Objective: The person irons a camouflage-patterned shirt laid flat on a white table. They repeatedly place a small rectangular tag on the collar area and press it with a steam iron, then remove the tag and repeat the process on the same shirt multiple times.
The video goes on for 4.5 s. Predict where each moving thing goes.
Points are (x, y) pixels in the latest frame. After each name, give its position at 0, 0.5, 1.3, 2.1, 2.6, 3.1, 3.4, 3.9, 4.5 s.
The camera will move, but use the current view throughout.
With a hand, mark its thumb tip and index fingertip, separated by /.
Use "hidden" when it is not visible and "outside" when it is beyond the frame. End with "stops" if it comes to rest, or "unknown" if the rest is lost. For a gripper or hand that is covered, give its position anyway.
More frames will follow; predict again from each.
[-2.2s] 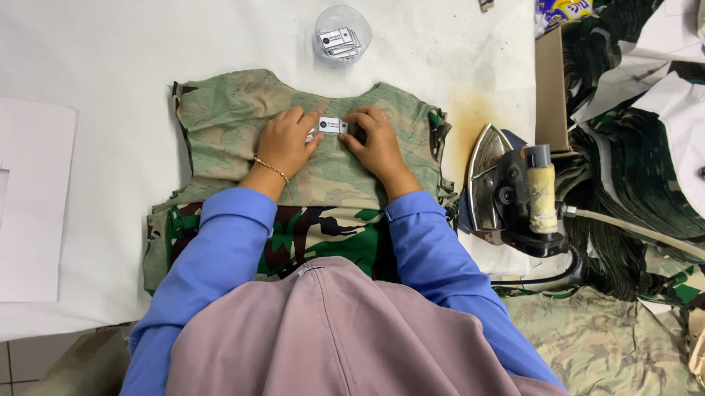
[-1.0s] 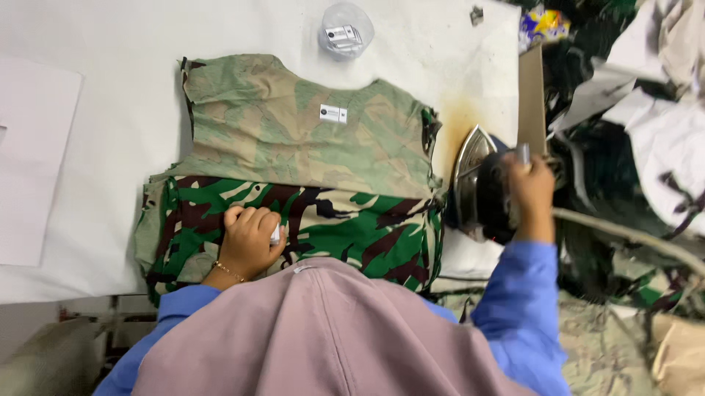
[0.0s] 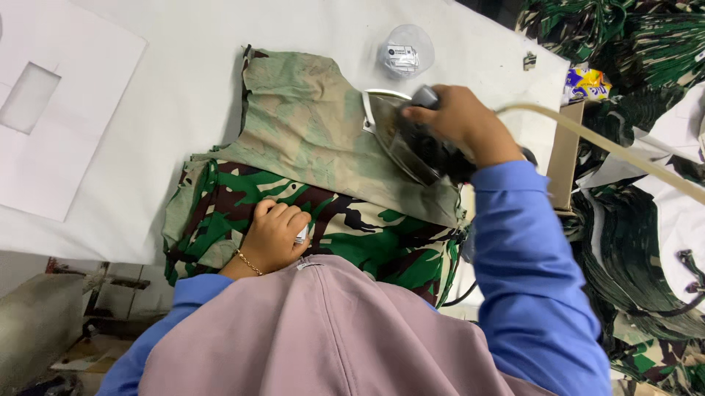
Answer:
steam iron: (416, 137) (506, 226) (516, 226) stops
bunch of white labels: (302, 234) (302, 232) (300, 235) (260, 278) (231, 295) (222, 220) (283, 123) (317, 52) (341, 123)
camouflage shirt panel: (331, 229) (331, 229) (331, 229) (315, 242) (326, 255) (344, 242) (346, 183) (363, 141) (359, 144)
left hand: (310, 231)/(305, 221) (313, 232)/(308, 221) (311, 235)/(310, 221) (264, 283)/(269, 275) (250, 292)/(253, 288) (250, 221)/(252, 219) (292, 130)/(291, 116) (308, 60)/(325, 43) (328, 115)/(337, 115)
right hand: (401, 118)/(420, 108) (508, 212)/(532, 204) (344, 296)/(356, 289) (332, 305)/(341, 287) (407, 302)/(407, 293) (461, 278)/(464, 274) (429, 174)/(437, 175) (459, 119)/(461, 116) (399, 151)/(399, 143)

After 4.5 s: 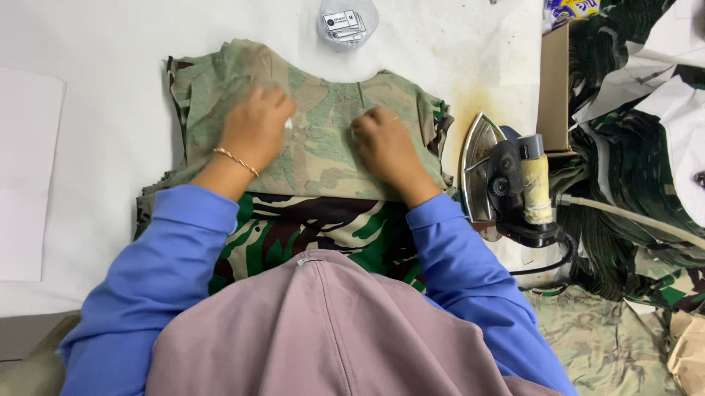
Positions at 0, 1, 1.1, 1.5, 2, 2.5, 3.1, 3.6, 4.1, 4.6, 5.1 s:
small white label: hidden hidden hidden hidden hidden (302, 268) (339, 200) (320, 110) (322, 110) stops
bunch of white labels: (289, 123) (279, 120) (274, 124) (281, 132) (231, 186) (292, 257) (260, 216) (273, 149) (297, 111) (302, 113) (263, 146)
left hand: (273, 118)/(282, 115) (297, 136)/(282, 92) (295, 139)/(281, 94) (297, 141)/(289, 112) (260, 196)/(249, 176) (299, 267)/(305, 216) (283, 219)/(281, 200) (274, 159)/(268, 146) (305, 121)/(304, 101) (307, 122)/(306, 101) (270, 150)/(273, 122)
right hand: (360, 137)/(359, 128) (352, 121)/(360, 101) (361, 117)/(374, 89) (355, 122)/(361, 89) (360, 154)/(370, 122) (309, 281)/(309, 258) (354, 203)/(355, 197) (334, 111)/(336, 99) (333, 118)/(331, 98) (336, 119)/(335, 99) (388, 144)/(398, 119)

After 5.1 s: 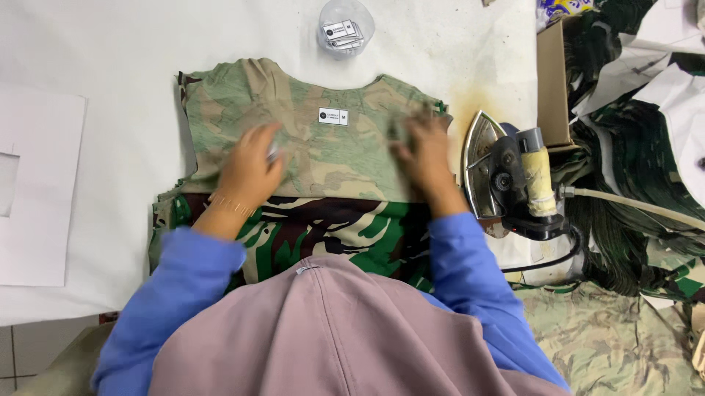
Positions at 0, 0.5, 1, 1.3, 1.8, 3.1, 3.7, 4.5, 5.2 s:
steam iron: (513, 176) (509, 177) (353, 117) (371, 114) (510, 164) (519, 169) stops
bunch of white labels: (272, 150) (258, 239) (257, 238) (257, 239) (261, 239) (98, 338) (186, 296) (135, 299) (176, 211)
camouflage shirt panel: (319, 229) (319, 229) (319, 229) (319, 229) (319, 229) (319, 229) (327, 236) (311, 239) (315, 192)
left hand: (278, 153)/(280, 127) (260, 231)/(261, 218) (257, 231)/(257, 220) (255, 233)/(259, 220) (257, 233)/(261, 221) (111, 326)/(122, 317) (216, 308)/(211, 276) (173, 285)/(163, 291) (200, 223)/(203, 200)
right hand: (391, 145)/(399, 120) (514, 153)/(529, 158) (331, 109)/(350, 83) (333, 90)/(362, 77) (483, 144)/(521, 141) (224, 299)/(226, 273) (226, 312)/(223, 302) (451, 273)/(443, 272) (425, 202)/(438, 193)

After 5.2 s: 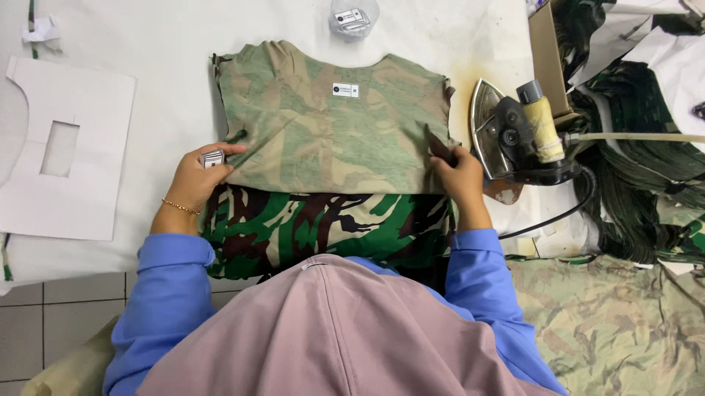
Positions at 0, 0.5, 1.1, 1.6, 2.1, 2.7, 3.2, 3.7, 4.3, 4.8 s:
small white label: hidden hidden hidden hidden hidden hidden (312, 198) (320, 192) (350, 80) (340, 83)
bunch of white labels: (213, 160) (191, 86) (222, 88) (283, 79) (299, 80) (314, 141) (306, 185) (311, 186) (307, 90) (322, 89)
camouflage shirt panel: (331, 165) (332, 112) (328, 116) (332, 111) stops
left hand: (232, 171)/(235, 152) (219, 95)/(217, 58) (238, 98)/(235, 69) (285, 82)/(287, 74) (322, 109)/(305, 56) (327, 153)/(327, 125) (310, 193)/(316, 159) (313, 196)/(321, 158) (320, 98)/(318, 91) (330, 97)/(329, 76)
right hand: (431, 160)/(443, 153) (456, 84)/(466, 61) (428, 92)/(424, 81) (396, 82)/(392, 74) (359, 96)/(381, 50) (377, 129)/(395, 107) (321, 187)/(321, 169) (320, 185)/(325, 180) (360, 84)/(364, 74) (349, 89)/(347, 70)

